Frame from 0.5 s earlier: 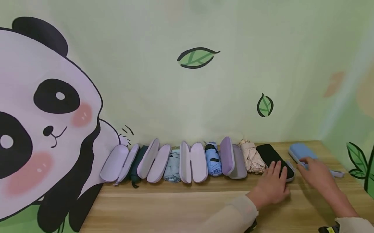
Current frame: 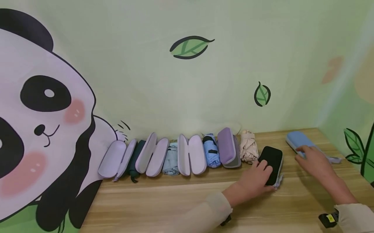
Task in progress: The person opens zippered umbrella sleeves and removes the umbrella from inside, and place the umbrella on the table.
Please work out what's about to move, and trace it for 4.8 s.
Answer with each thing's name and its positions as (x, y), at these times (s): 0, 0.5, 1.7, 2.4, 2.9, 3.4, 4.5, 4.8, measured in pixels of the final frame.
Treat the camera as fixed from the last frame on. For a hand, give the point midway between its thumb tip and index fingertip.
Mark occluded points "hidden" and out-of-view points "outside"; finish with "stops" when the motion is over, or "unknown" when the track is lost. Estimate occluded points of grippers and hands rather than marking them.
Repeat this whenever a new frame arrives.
black zippered umbrella case: (270, 166) (265, 178) (240, 197) (237, 198) (238, 198) (235, 193) (241, 203) (240, 201)
left hand: (263, 176) (255, 180) (239, 200) (236, 199) (236, 198) (235, 188) (243, 207) (241, 203)
right hand: (285, 150) (275, 152) (240, 173) (238, 176) (240, 174) (248, 176) (241, 178) (242, 178)

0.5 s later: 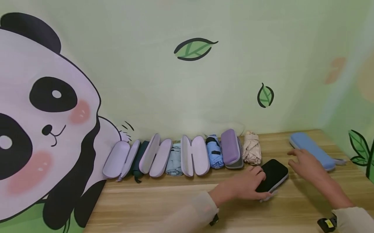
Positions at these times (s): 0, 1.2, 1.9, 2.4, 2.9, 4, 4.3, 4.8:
black zippered umbrella case: (269, 179) (243, 198) (241, 199) (241, 199) (239, 194) (244, 204) (243, 202) (235, 183)
left hand: (258, 181) (242, 201) (239, 200) (239, 199) (239, 189) (246, 208) (245, 204) (244, 184)
right hand: (279, 153) (243, 174) (241, 177) (244, 175) (251, 177) (244, 179) (246, 179) (253, 190)

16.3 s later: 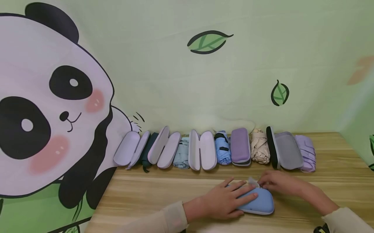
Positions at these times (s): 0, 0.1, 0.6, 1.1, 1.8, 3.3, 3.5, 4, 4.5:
blue zippered umbrella case: (251, 200) (252, 200) (251, 203) (245, 191) (239, 189) (232, 188) (235, 185) stops
right hand: (253, 182) (252, 183) (257, 185) (261, 187) (247, 179) (251, 180) (246, 187) (242, 184) (237, 186)

